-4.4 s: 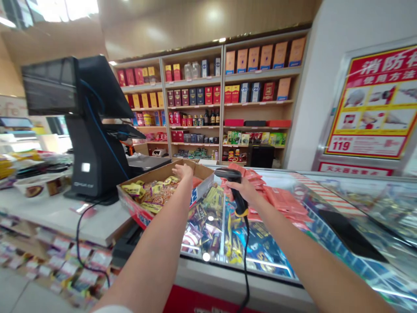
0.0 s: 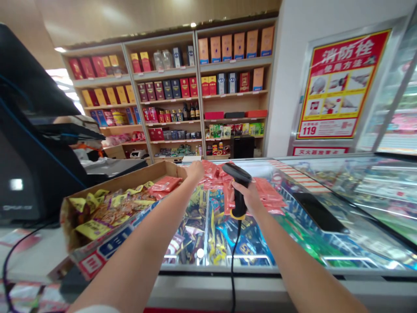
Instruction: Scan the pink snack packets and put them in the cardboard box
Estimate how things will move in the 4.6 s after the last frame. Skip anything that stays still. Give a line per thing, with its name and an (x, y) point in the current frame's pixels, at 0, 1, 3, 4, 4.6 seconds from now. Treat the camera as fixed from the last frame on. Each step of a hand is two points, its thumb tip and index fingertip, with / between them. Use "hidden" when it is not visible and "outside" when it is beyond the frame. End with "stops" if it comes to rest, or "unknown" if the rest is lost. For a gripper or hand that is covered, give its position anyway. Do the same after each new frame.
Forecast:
black barcode scanner: (239, 183) (226, 202) (232, 184) (225, 194) (225, 193)
pink snack packet: (209, 170) (204, 181) (165, 184) stops
pink snack packet: hidden hidden (210, 177) (191, 188) (191, 189)
left hand: (200, 167)/(202, 167) (189, 180)/(192, 183) (205, 172)/(206, 177) (176, 182)/(178, 188) (176, 183)/(178, 188)
right hand: (231, 182)/(231, 189) (216, 205)/(218, 204) (225, 183)/(224, 187) (217, 196)/(220, 199) (217, 195)/(220, 198)

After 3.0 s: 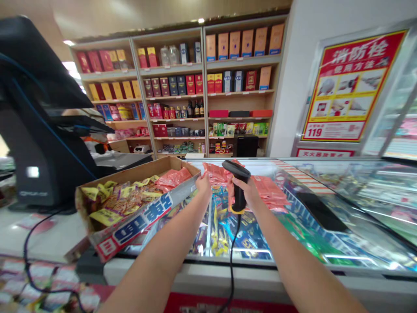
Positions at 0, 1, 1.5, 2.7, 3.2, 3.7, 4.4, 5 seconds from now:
black barcode scanner: (238, 180) (231, 189) (231, 189) (207, 178) (246, 170) (243, 171) (223, 190) (222, 190)
pink snack packet: (216, 173) (199, 182) (199, 183) (172, 176) (172, 176) (172, 176) hidden hidden
pink snack packet: hidden hidden hidden hidden (218, 173) (220, 173) (196, 171) (195, 171)
left hand: (210, 168)/(211, 173) (183, 177)/(184, 182) (183, 178)/(184, 182) (167, 152)/(165, 149) (225, 164)/(226, 169) (213, 172)/(212, 173) (180, 168)/(182, 169) (180, 168)/(182, 169)
right hand: (232, 179)/(230, 183) (223, 191)/(226, 194) (223, 190)/(225, 193) (198, 178)/(201, 181) (240, 166)/(240, 172) (235, 169)/(236, 175) (216, 194)/(219, 194) (214, 192)/(217, 195)

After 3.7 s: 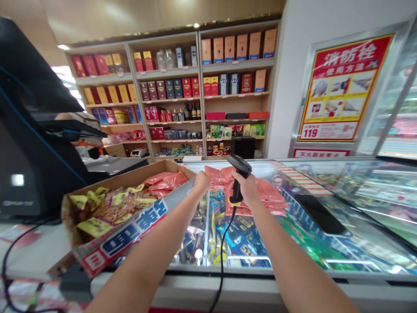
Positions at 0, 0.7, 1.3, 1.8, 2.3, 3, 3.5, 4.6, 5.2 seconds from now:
black barcode scanner: (239, 174) (219, 194) (218, 194) (205, 181) (207, 184) (243, 175) (241, 174) (224, 192) (221, 185)
pink snack packet: (216, 177) (191, 175) (190, 175) (178, 176) (166, 177) (166, 177) (166, 177) hidden hidden
pink snack packet: hidden hidden hidden hidden hidden (214, 175) (218, 174) (198, 172) (193, 166)
left hand: (210, 175)/(209, 176) (175, 172)/(177, 173) (175, 172)/(177, 173) unknown
right hand: (232, 172)/(233, 178) (211, 199)/(215, 199) (210, 197)/(213, 200) (196, 184)/(200, 186) (198, 186)/(202, 189) (235, 172)/(238, 179) (234, 172)/(236, 178) (216, 196)/(220, 197) (213, 186)/(215, 189)

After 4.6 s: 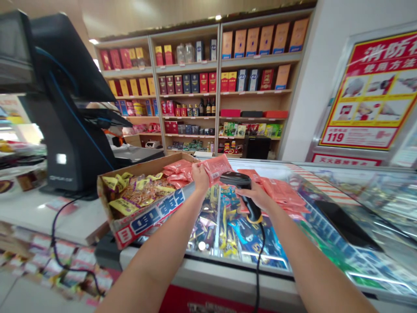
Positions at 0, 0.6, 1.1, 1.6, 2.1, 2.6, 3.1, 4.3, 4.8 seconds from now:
black barcode scanner: (242, 189) (240, 181) (218, 171) (259, 183) (267, 188) (260, 196) (261, 195) (225, 177) (243, 180)
pink snack packet: (217, 167) (212, 160) (180, 165) (180, 165) (180, 165) (180, 165) (180, 165) hidden hidden
pink snack packet: hidden hidden hidden hidden (230, 182) (225, 181) (226, 183) (195, 171) (193, 172)
right hand: (235, 192)/(238, 193) (232, 181)/(233, 184) (209, 169)/(211, 175) (250, 184)/(250, 187) (258, 188)/(259, 193) (251, 196)/(252, 199) (251, 195)/(253, 200) (216, 177)/(220, 180) (235, 179)/(236, 184)

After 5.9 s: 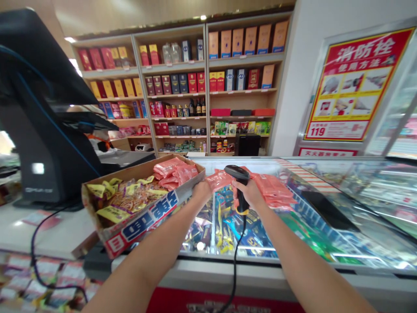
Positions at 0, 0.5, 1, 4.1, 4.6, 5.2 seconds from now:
pink snack packet: (218, 180) (219, 181) (220, 180) (172, 164) stops
pink snack packet: hidden hidden hidden (217, 179) (207, 181) (208, 181)
left hand: (213, 184)/(208, 188) (215, 184)/(209, 188) (212, 183)/(214, 185) (213, 179)/(213, 179) (193, 175)/(193, 177) (191, 175)/(192, 177)

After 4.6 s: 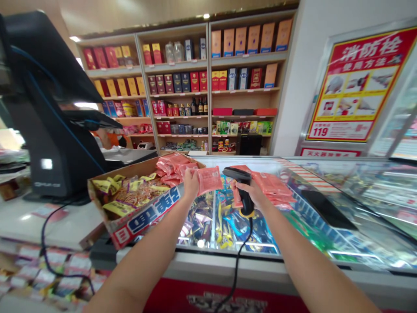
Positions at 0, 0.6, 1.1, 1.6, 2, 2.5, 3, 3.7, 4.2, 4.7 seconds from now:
black barcode scanner: (242, 184) (241, 187) (236, 185) (198, 183) (248, 182) (277, 186) (263, 186) (240, 186) (236, 190) (234, 191)
pink snack packet: (208, 179) (209, 178) (206, 173) (155, 188) (151, 192) stops
pink snack packet: hidden hidden hidden hidden hidden (235, 186) (209, 183) (207, 183) stops
pile of pink snack packets: (274, 189) (274, 189) (274, 189) (274, 189) (274, 189) (274, 189) (215, 192) (219, 198) stops
left hand: (194, 172)/(195, 174) (193, 172)/(193, 174) (190, 166)/(191, 168) (139, 167)/(137, 159) (207, 185)/(203, 173) (242, 205)/(246, 193) (211, 184)/(206, 194) (189, 173)/(191, 175) stops
right hand: (235, 184)/(234, 187) (233, 187)/(234, 189) (228, 185)/(228, 187) (188, 185)/(190, 189) (241, 179)/(241, 180) (271, 182)/(271, 185) unknown

